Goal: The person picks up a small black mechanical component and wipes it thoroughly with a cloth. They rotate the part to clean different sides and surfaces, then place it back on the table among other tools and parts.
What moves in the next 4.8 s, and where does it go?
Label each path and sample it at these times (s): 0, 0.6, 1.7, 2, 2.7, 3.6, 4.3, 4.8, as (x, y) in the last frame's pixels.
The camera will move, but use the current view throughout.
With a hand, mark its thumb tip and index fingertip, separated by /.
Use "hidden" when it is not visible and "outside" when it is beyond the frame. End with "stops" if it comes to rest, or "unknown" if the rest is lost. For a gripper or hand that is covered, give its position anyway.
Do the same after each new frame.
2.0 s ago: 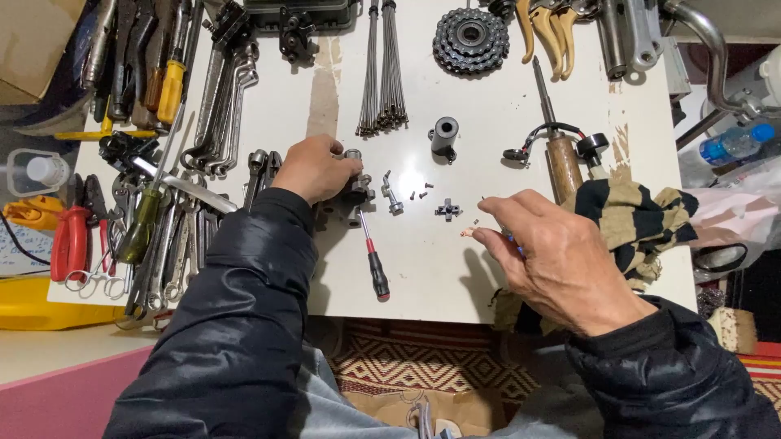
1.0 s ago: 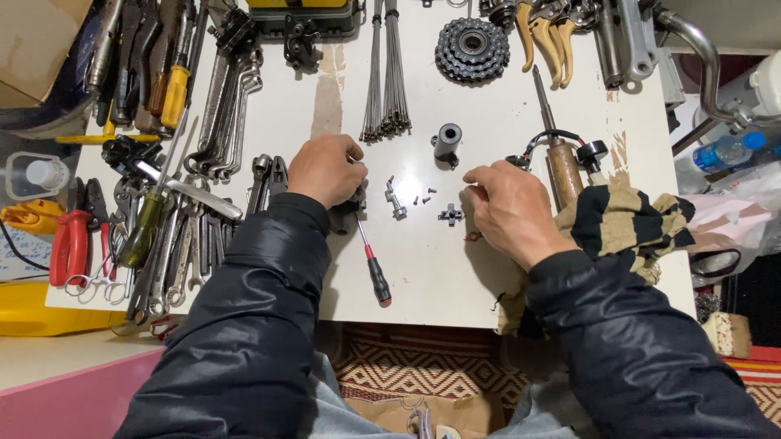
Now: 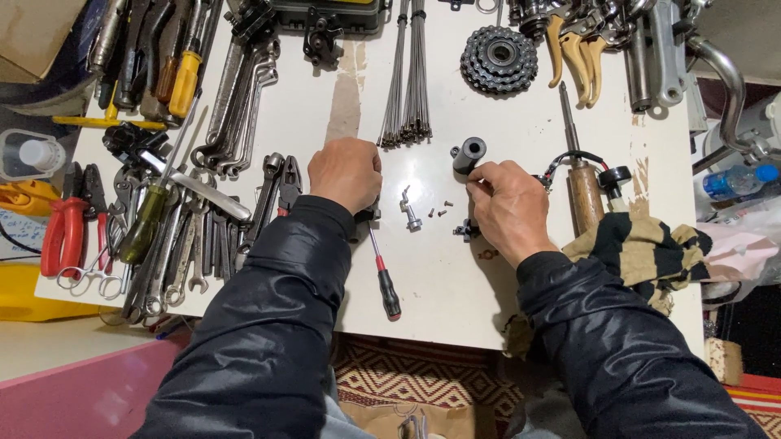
left hand: (364, 173)/(373, 176) (369, 173)/(377, 176) (359, 147)/(361, 146) (339, 153)/(338, 143) (403, 168)/(406, 154) (306, 170)/(315, 159) (315, 154)/(324, 142) (327, 153)/(333, 139)
right hand: (473, 185)/(473, 180) (474, 189)/(475, 188) (452, 194)/(455, 200) (423, 194)/(430, 199) (461, 188)/(465, 189) (349, 154)/(354, 156) (357, 153)/(356, 148) (407, 160)/(408, 153)

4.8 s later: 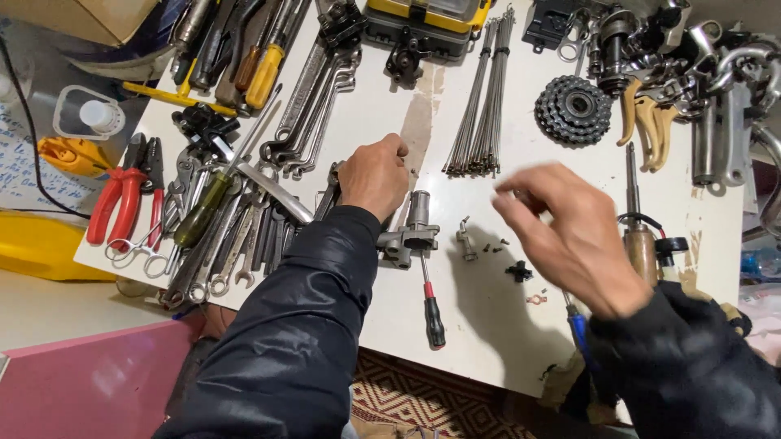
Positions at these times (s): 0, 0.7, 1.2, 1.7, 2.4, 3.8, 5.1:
round white plastic part: hidden (609, 323) (617, 315) (586, 305) hidden hidden hidden
left hand: (394, 168)/(400, 155) (406, 161)/(410, 156) (495, 179)/(489, 173) (522, 268)/(527, 250) (510, 287)/(512, 276) (517, 268)/(514, 271) (526, 261)/(520, 266)
right hand: (500, 199)/(497, 191) (638, 310)/(638, 296) (616, 316)/(615, 299) (575, 308)/(571, 301) (557, 295)/(554, 294) (533, 279)/(541, 279) (545, 279)/(543, 271)

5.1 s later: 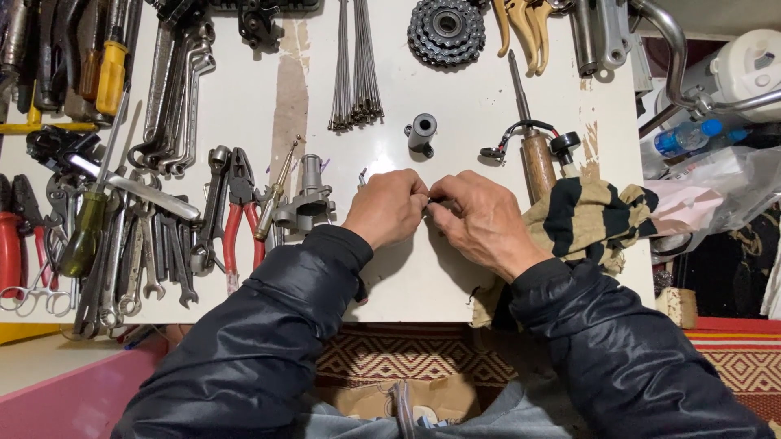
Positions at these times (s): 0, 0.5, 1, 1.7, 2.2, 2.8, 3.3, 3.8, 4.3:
small black cross-shaped component: (430, 205) (440, 197) (439, 196) (439, 165) (418, 144) (470, 198) (466, 197) (465, 190) (465, 189)
black and tan striped cloth: (586, 223) (586, 223) (586, 223) (586, 223) (558, 248) (557, 246) (596, 238) (581, 235) (585, 240)
small blue-handled screwdriver: (506, 264) (506, 264) (506, 264) (506, 264) (506, 264) (506, 264) (506, 264) (506, 264) (476, 252)
left hand: (417, 194)/(417, 201) (408, 201)/(409, 204) (435, 178)/(436, 204) (431, 159)/(435, 160) (403, 139)/(419, 138) (462, 188)/(473, 190) (458, 189)/(469, 188) (455, 180)/(469, 180) (454, 181)/(467, 180)
right hand: (433, 206)/(431, 199) (441, 199)/(439, 194) (438, 198)/(440, 185) (475, 173)/(476, 150) (537, 203)/(534, 184) (575, 232)/(581, 212) (504, 226)/(507, 204) (491, 269)/(511, 260) (458, 255)/(488, 261)

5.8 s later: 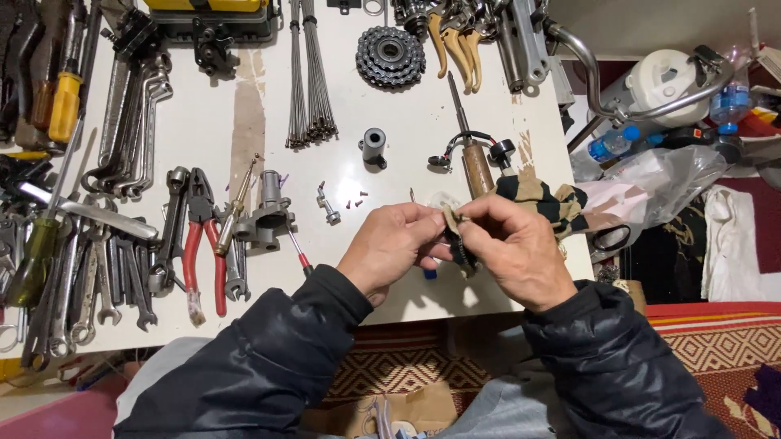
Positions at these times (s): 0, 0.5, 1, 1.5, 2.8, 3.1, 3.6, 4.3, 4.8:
small black cross-shaped component: (447, 232) (451, 221) (436, 226) (436, 229) (435, 216) (440, 218) (440, 215) (454, 215) (444, 210)
black and tan striped cloth: (512, 217) (497, 219) (490, 219) (476, 237) (475, 238) (475, 235) (472, 237) (479, 231) (475, 240)
left hand: (439, 217)/(447, 224) (441, 208)/(445, 214) (431, 217)/(443, 220) (422, 221)/(431, 218) (418, 212)/(435, 202) (428, 216)/(446, 208) (429, 201)/(444, 205) (445, 202)/(454, 202) (447, 221)/(441, 194)
right hand: (455, 226)/(451, 218) (469, 194)/(469, 181) (447, 230)/(441, 215) (446, 225)/(438, 212) (452, 207)/(448, 193) (458, 216)/(451, 205) (451, 214)/(443, 201) (469, 200)/(468, 182) (453, 206)/(455, 188)

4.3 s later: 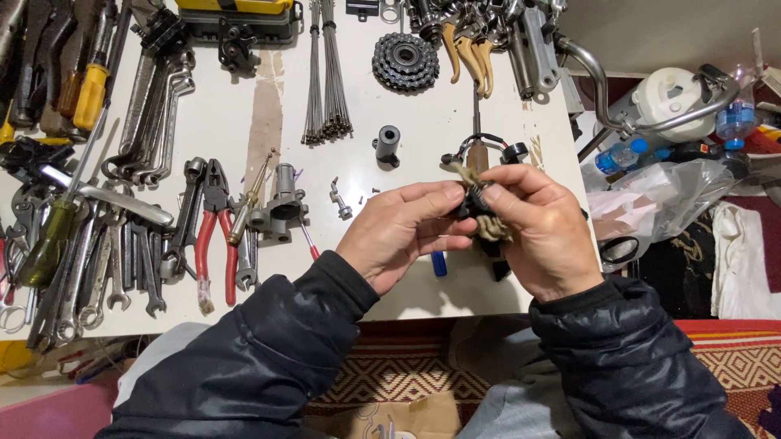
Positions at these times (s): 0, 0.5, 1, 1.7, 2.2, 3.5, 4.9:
small black cross-shaped component: (466, 202) (457, 197) (462, 204) (468, 210) (452, 218) (461, 224) (458, 204)
black and tan striped cloth: (491, 219) (487, 228) (486, 228) (491, 232) stops
left hand: (458, 188)/(466, 192) (460, 209)/(454, 181) (466, 215)/(455, 191) (461, 222)/(459, 204) (444, 219)/(452, 202) (462, 239)/(464, 216) (453, 199)/(456, 181)
right hand: (481, 189)/(480, 172) (466, 194)/(467, 177) (472, 195)/(475, 180) (472, 200)/(473, 187) (458, 209)/(462, 185) (468, 225)/(471, 212) (481, 217)/(483, 200)

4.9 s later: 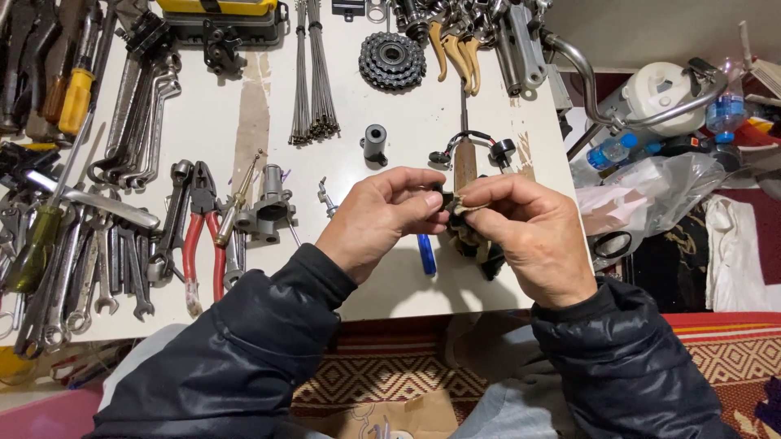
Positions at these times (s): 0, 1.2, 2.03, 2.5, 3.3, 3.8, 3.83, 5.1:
small black cross-shaped component: (445, 201) (457, 208) (453, 209) (454, 204) (456, 210) (458, 218) (458, 218) (455, 211)
left hand: (440, 196)/(443, 178) (458, 211)/(467, 185) (455, 213)/(466, 188) (445, 198)/(457, 188) (448, 198)/(452, 194) (454, 210)/(451, 201) (453, 208)/(450, 199) (459, 224)/(457, 197)
right hand: (467, 213)/(469, 196) (475, 223)/(476, 198) (475, 227)/(481, 201) (486, 218)/(490, 196) (489, 194)/(494, 183) (463, 207)/(463, 196) (466, 204)/(467, 193) (461, 215)/(465, 202)

